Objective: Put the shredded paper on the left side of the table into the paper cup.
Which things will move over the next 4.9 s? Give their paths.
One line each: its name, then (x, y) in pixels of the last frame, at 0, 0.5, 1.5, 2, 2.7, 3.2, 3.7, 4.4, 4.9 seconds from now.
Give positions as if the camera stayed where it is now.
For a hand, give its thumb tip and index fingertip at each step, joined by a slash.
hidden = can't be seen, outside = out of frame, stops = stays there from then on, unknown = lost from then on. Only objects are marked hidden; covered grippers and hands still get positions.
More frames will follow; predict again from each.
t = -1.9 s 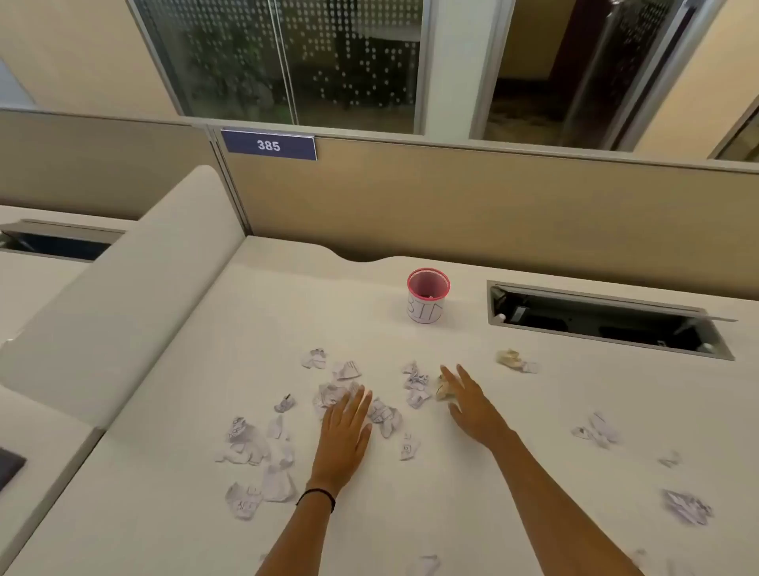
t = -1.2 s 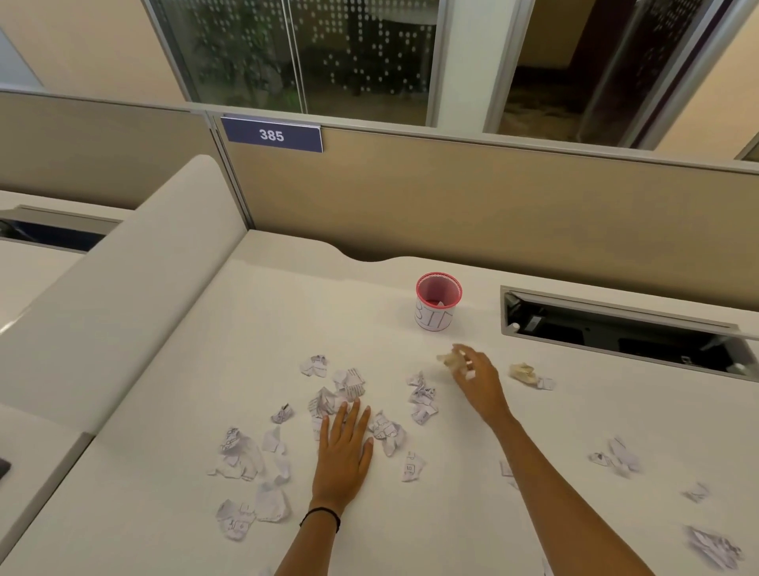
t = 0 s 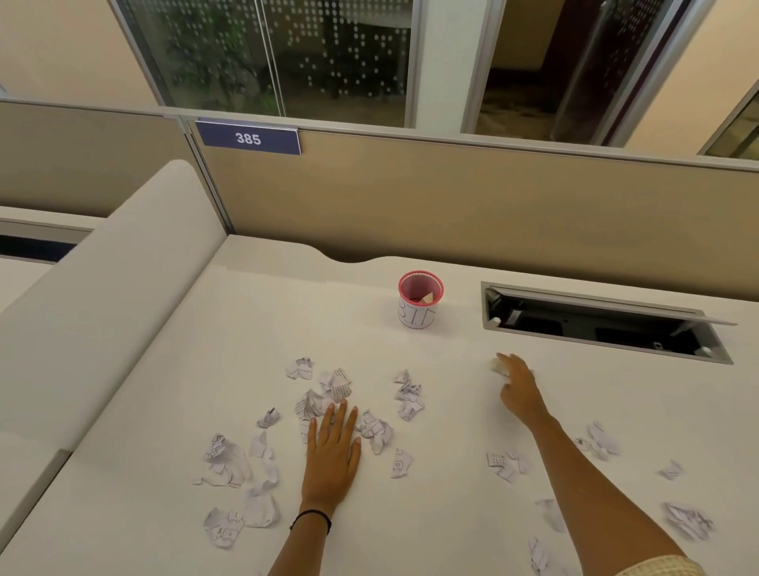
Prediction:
crumpled yellowish paper: (500, 366) (478, 385) hidden hidden hidden hidden hidden hidden hidden
small white paper scrap: (516, 392) (516, 392) (516, 392) (489, 412) (424, 302) hidden hidden hidden hidden
small crumpled white paper scrap: (402, 376) (402, 376) (402, 376) (402, 376) (402, 376) (402, 376) (412, 385) (372, 295) (372, 295)
right hand: (513, 389)/(498, 359) (487, 389)/(475, 382) (475, 317)/(466, 309) (501, 412)/(488, 393) (441, 298)/(441, 295) (429, 372)/(407, 353) (423, 385)/(411, 389) (434, 298)/(431, 290) (384, 326)/(379, 312)

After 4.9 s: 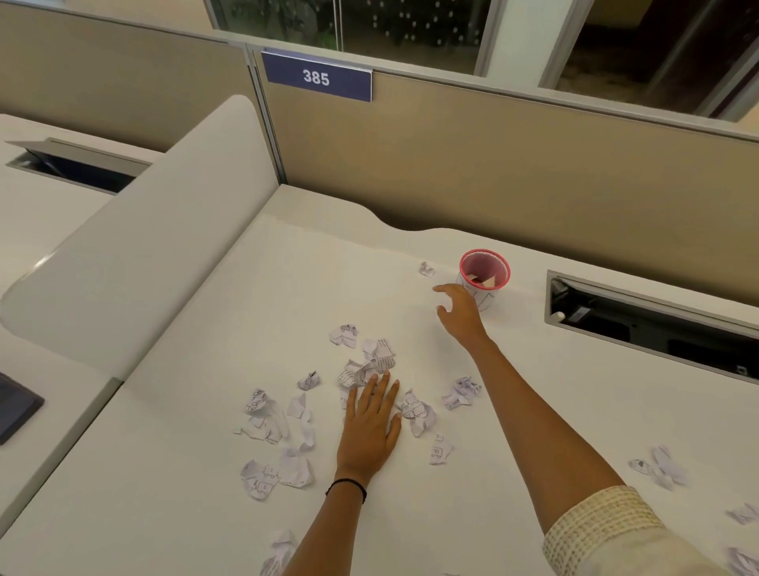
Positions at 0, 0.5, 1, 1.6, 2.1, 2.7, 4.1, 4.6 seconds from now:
small crumpled white paper scrap: (426, 268) (426, 268) (414, 302) hidden hidden hidden hidden hidden
crumpled white paper scrap: (467, 387) (467, 387) (467, 387) (467, 387) (462, 395) (495, 319) hidden hidden
crumpled white paper scrap: (454, 399) (454, 399) (454, 399) (454, 399) (454, 399) (454, 399) (461, 414) (491, 287)
left hand: (396, 414)/(394, 386) (403, 394)/(398, 365) (402, 393)/(398, 365) (397, 398)/(396, 371) (396, 424)/(396, 394) (393, 431)/(392, 397) stops
right hand: (438, 305)/(434, 289) (420, 289)/(420, 262) (420, 307)/(415, 300) (484, 299)/(473, 286) (459, 409)/(450, 388) (488, 317)/(489, 325) (463, 419)/(459, 412) (488, 293)/(490, 291)

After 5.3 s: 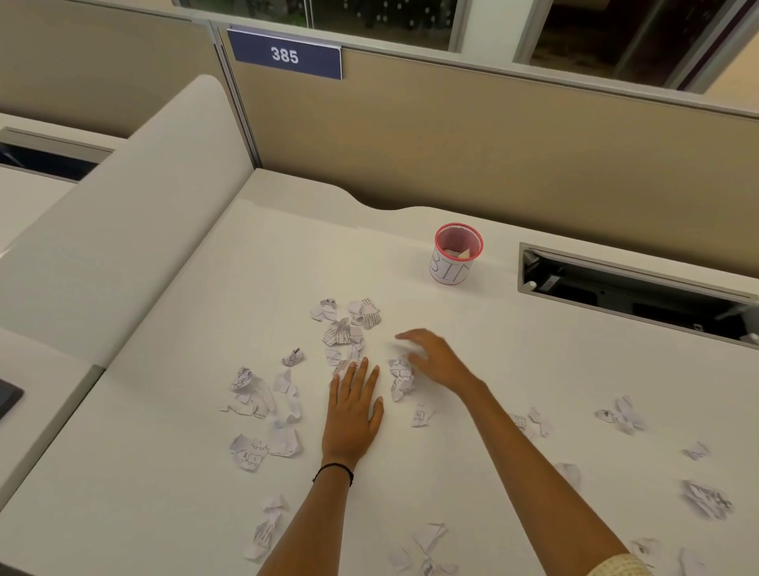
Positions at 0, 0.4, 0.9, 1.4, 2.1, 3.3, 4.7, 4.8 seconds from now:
crumpled white paper scrap: (401, 369) (406, 375) (453, 276) (458, 240) hidden hidden hidden hidden
crumpled lined paper scrap: (364, 312) (364, 312) (364, 312) (364, 312) (389, 315) (454, 245) hidden hidden
torn white paper scrap: hidden hidden hidden hidden hidden (414, 319) (457, 244) (459, 246)
right hand: (410, 354)/(398, 339) (408, 373)/(398, 365) (461, 282)/(457, 269) (438, 274)/(420, 257) (395, 329)/(389, 323) (469, 241)/(460, 231) (470, 248)/(462, 239) (468, 246)/(459, 232)

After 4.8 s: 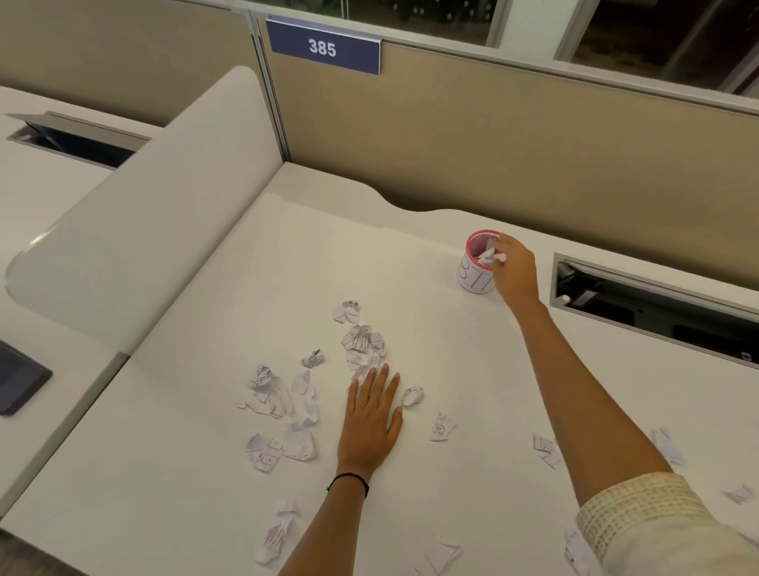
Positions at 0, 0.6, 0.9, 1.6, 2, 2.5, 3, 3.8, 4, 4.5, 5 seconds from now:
crumpled lined paper scrap: (362, 340) (367, 340) (412, 341) (497, 249) (489, 255) (489, 255) (489, 255) hidden hidden hidden hidden
small white paper wad: hidden hidden hidden (450, 352) (450, 352) (441, 353) (502, 270) hidden hidden hidden hidden
crumpled lined paper scrap: (364, 359) (364, 359) (364, 359) (364, 359) (364, 359) (364, 359) (364, 359) (364, 359) (364, 359) (364, 359) (400, 369)
left hand: (396, 408)/(395, 377) (391, 407)/(391, 375) (356, 400)/(351, 369) (380, 400)/(351, 370) stops
right hand: (501, 256)/(493, 240) (366, 357)/(357, 340) (430, 336)/(418, 330) (517, 259)/(518, 244) (500, 279)/(490, 259) (446, 358)/(438, 347) (497, 275)/(491, 275) (465, 257)/(474, 274) (465, 253)/(480, 270) (388, 356)/(378, 346) (403, 359)/(402, 358)

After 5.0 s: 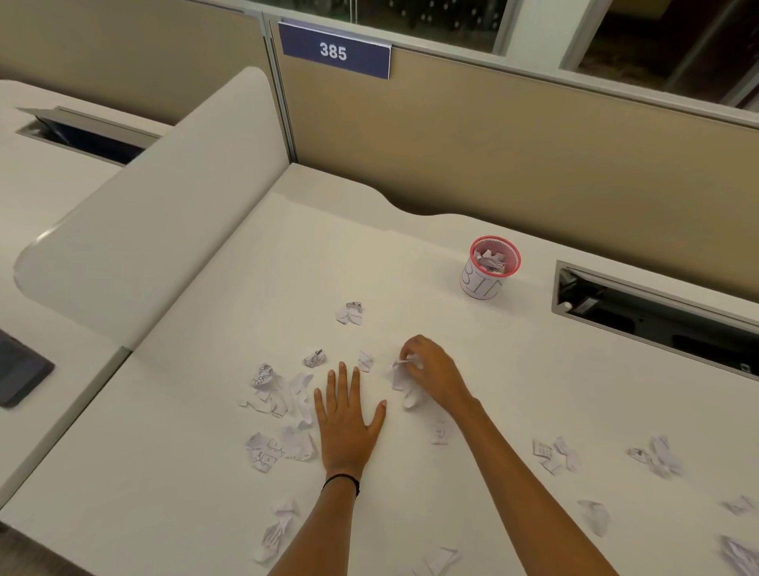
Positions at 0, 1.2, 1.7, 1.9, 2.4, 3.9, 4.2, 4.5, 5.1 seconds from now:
crumpled lined paper scrap: (406, 369) (489, 260) hidden hidden hidden hidden hidden hidden hidden
crumpled white paper with writing: (350, 314) (350, 314) (349, 318) (377, 324) (448, 293) (452, 292) hidden hidden hidden
right hand: (405, 362)/(404, 361) (403, 302)/(388, 291) (362, 333)/(345, 312) (383, 334)/(376, 320) (447, 293)/(439, 287) (482, 261)/(483, 256) (432, 308)/(441, 290) (420, 334)/(424, 316) (392, 369)/(391, 348)

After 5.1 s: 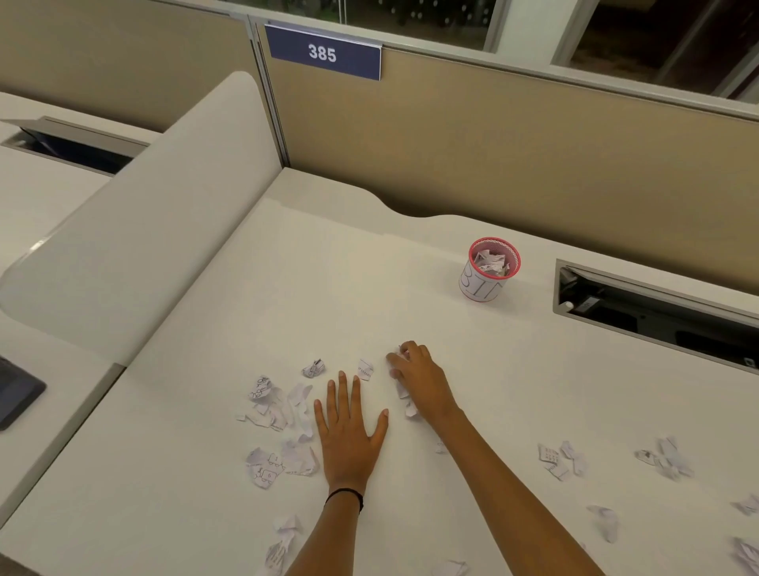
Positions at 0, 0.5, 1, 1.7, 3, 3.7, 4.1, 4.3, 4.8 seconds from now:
rounded white paper wad: (413, 409) (413, 409) (413, 409) (413, 409) (413, 409) (419, 403) (458, 364) (504, 300) (489, 263)
small white paper scrap: (402, 390) (402, 390) (402, 390) (402, 390) (402, 390) (411, 386) (448, 361) (495, 296) hidden
right hand: (393, 377)/(391, 355) (413, 349)/(405, 350) (498, 255)/(500, 248) (360, 375)/(358, 350) (482, 306)/(472, 297) (421, 403)/(409, 395) (449, 363)/(441, 362) (488, 300)/(486, 294) (502, 286)/(498, 268)

